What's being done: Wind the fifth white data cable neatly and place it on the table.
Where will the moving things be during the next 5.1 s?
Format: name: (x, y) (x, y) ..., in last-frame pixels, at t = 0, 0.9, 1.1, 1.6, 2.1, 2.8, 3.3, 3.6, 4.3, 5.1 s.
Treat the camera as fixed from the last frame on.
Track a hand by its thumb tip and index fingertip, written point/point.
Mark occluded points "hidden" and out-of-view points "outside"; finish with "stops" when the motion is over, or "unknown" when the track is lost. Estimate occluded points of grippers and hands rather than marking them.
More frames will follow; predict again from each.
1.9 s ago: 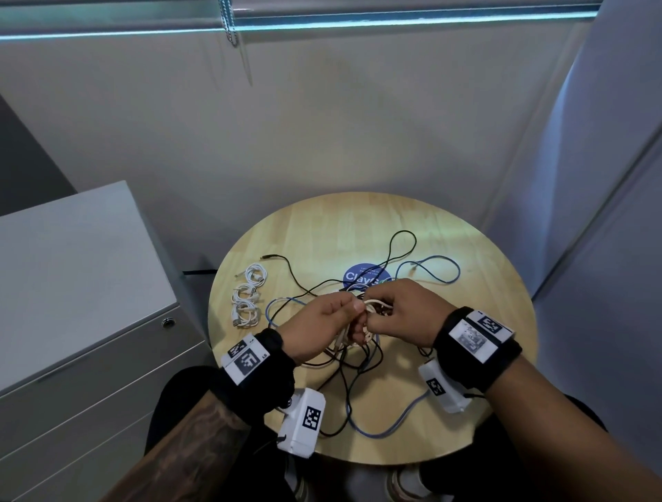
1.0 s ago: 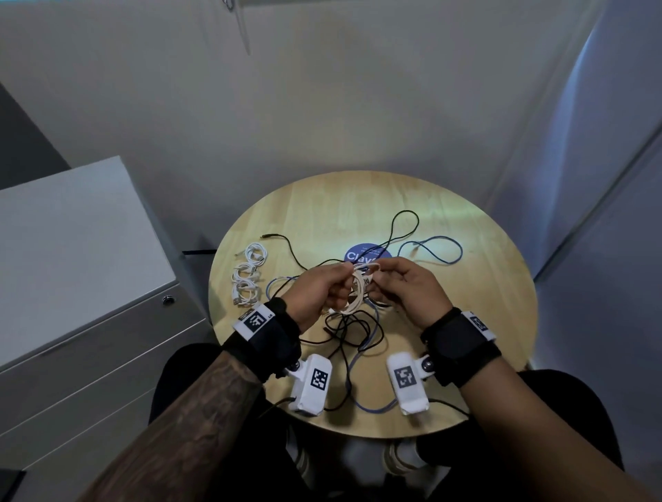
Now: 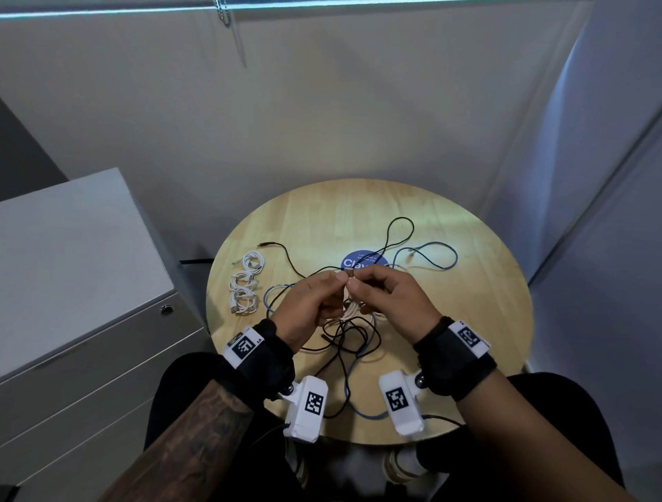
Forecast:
white data cable: (349, 297) (347, 293) (348, 293) (347, 298) (341, 289) (346, 280) (347, 276) (346, 279) (352, 288) (348, 275)
left hand: (348, 274)/(346, 293) (343, 271)/(349, 290) (343, 268)/(355, 288) (357, 294)/(349, 284) (349, 291)/(345, 278) (352, 288)/(350, 268) (359, 281)/(350, 281) (356, 284)/(351, 282) (363, 307)/(349, 301) (354, 254)/(344, 278)
right hand: (352, 283)/(347, 283) (356, 274)/(347, 273) (354, 279)/(348, 275) (359, 285)/(359, 287) (354, 285)/(360, 281) (364, 268)/(357, 260) (361, 272)/(357, 260) (360, 277)/(361, 274) (351, 287)/(366, 291) (357, 249)/(350, 247)

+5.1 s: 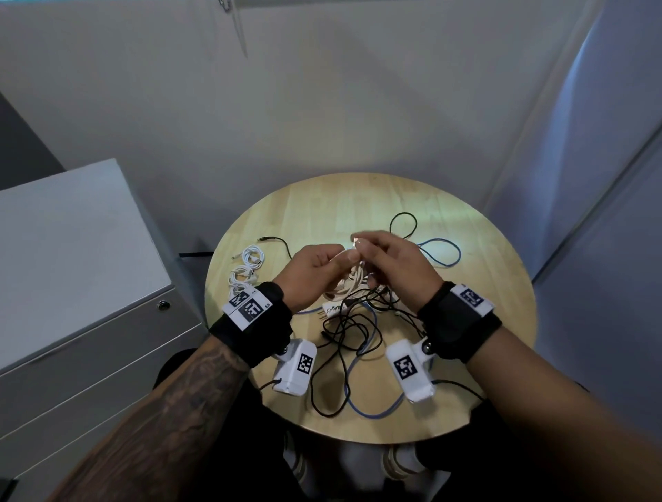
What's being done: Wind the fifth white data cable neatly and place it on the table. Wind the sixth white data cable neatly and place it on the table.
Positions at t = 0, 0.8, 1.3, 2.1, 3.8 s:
white data cable: (350, 273) (345, 268) (347, 263) (347, 260) (239, 242)
left hand: (355, 251)/(345, 277) (337, 252)/(343, 266) (343, 250)/(348, 246) (338, 235)/(351, 240) (232, 250)/(224, 253)
right hand: (359, 246)/(351, 244) (368, 254)/(355, 250) (338, 274)/(352, 248) (360, 248)/(345, 245) (387, 341)/(383, 319)

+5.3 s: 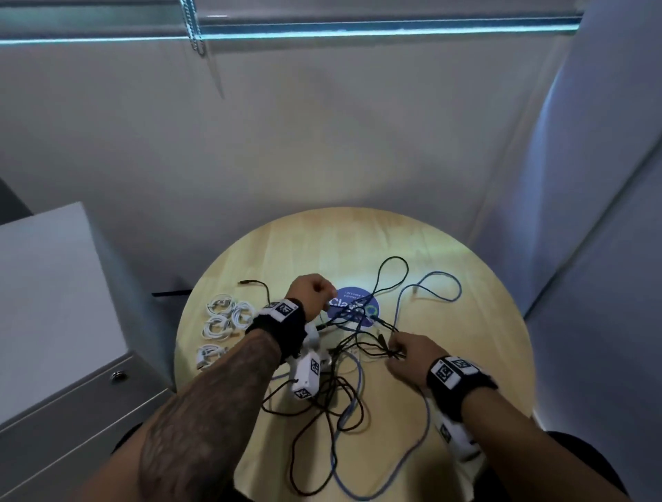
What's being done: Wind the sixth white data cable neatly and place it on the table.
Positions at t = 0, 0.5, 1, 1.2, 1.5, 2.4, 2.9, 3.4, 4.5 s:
white data cable: (357, 314) (363, 238) (408, 157) (398, 127) (412, 132) (336, 342) (323, 387) (339, 358) (322, 350)
left hand: (333, 290)/(332, 295) (350, 231)/(348, 235) (328, 265)/(327, 285) (340, 266)/(337, 280) (318, 260)/(315, 277) (326, 329)/(333, 333) (298, 364)/(310, 366) (326, 375)/(344, 387) (310, 347)/(326, 346)
right hand: (387, 360)/(393, 351) (365, 242)/(361, 254) (453, 134)/(441, 136) (446, 112)/(431, 116) (494, 87)/(479, 96) (340, 339)/(336, 355) (331, 396)/(334, 409) (351, 338)/(350, 344) (332, 346)/(324, 345)

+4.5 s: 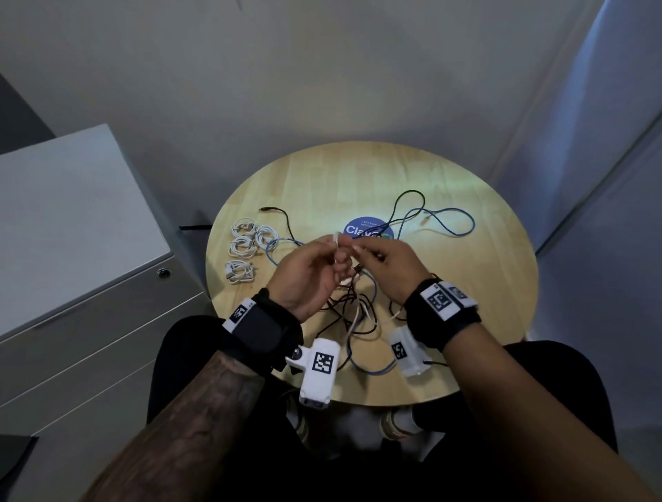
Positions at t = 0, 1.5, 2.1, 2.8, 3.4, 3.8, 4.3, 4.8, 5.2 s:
white data cable: (343, 254) (315, 268) (314, 252) (351, 267) (343, 270) (348, 254) (343, 261) stops
left hand: (334, 245)/(349, 243) (300, 245)/(308, 242) (294, 220)/(302, 214) (348, 261)/(347, 281) (341, 248)/(345, 267) (341, 240)/(345, 260) (330, 238)/(327, 255) (333, 234)/(332, 251) (328, 232)/(329, 249)
right hand: (353, 249)/(345, 250) (339, 283)/(346, 295) (333, 283)/(325, 282) (362, 246)/(358, 249) (352, 274)/(362, 280) (356, 259)/(372, 266) (366, 256)/(355, 249) (351, 257)/(348, 238) (356, 256)/(358, 250)

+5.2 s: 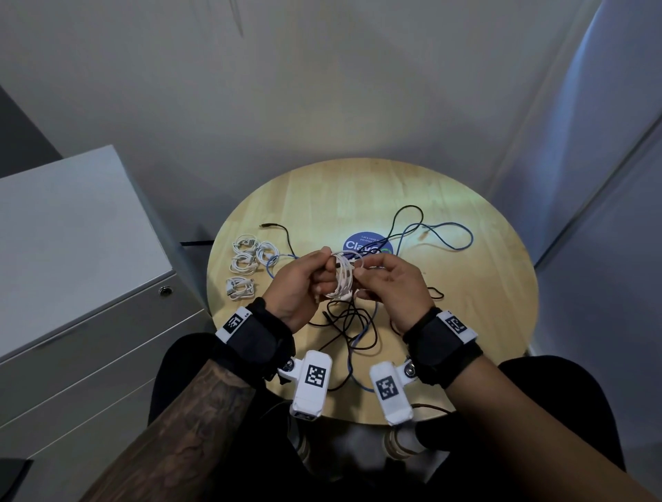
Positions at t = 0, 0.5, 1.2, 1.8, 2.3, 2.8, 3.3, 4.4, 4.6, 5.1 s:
white data cable: (343, 275) (345, 271) (340, 268) (341, 268) (356, 281) (347, 261) (354, 267) (351, 247) (336, 248) (345, 260)
left hand: (328, 250)/(329, 267) (329, 252)/(333, 269) (350, 269)/(340, 275) (356, 265)/(343, 271) (353, 266)/(341, 279) (333, 243)/(334, 251) (345, 256)/(346, 261) (337, 236)/(348, 233) (320, 228)/(333, 229) (333, 234)/(342, 247)
right hand: (356, 273)/(357, 268) (334, 297)/(344, 257) (351, 259)/(358, 261) (354, 256)/(360, 238) (383, 213)/(385, 233) (365, 249)/(357, 248) (340, 266)/(336, 267) (334, 257)/(349, 237) (346, 253)/(341, 237) (353, 254)/(345, 245)

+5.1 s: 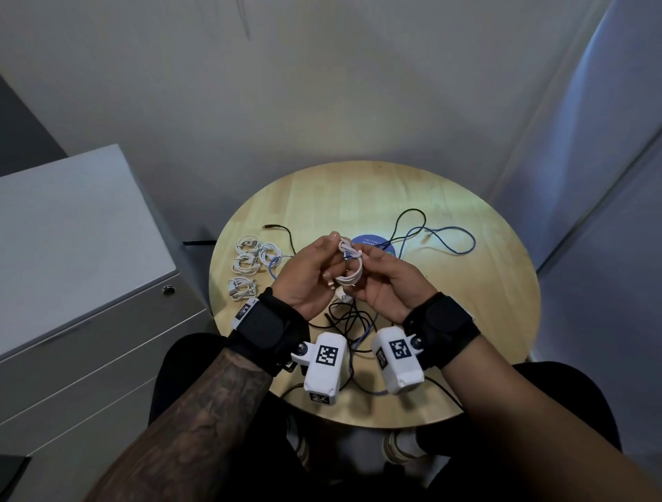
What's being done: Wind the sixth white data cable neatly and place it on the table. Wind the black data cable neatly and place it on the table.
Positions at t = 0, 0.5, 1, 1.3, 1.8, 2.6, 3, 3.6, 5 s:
white data cable: (349, 263) (346, 281) (264, 313) (265, 309) (265, 309) (270, 301) (265, 293) (256, 296) (265, 307)
left hand: (338, 236)/(347, 249) (331, 275)/(336, 270) (256, 315)/(253, 312) (258, 302)/(253, 307) (260, 307)/(253, 315) (268, 309)/(265, 309) (264, 294)/(263, 303) (259, 300)/(257, 306) (261, 307)/(260, 314)
right hand: (357, 256)/(349, 248) (354, 262)/(344, 254) (372, 297)/(372, 286) (370, 303)/(370, 298) (365, 296)/(365, 289) (270, 304)/(287, 287) (272, 295)/(273, 291) (254, 297)/(268, 293) (277, 308)/(279, 302)

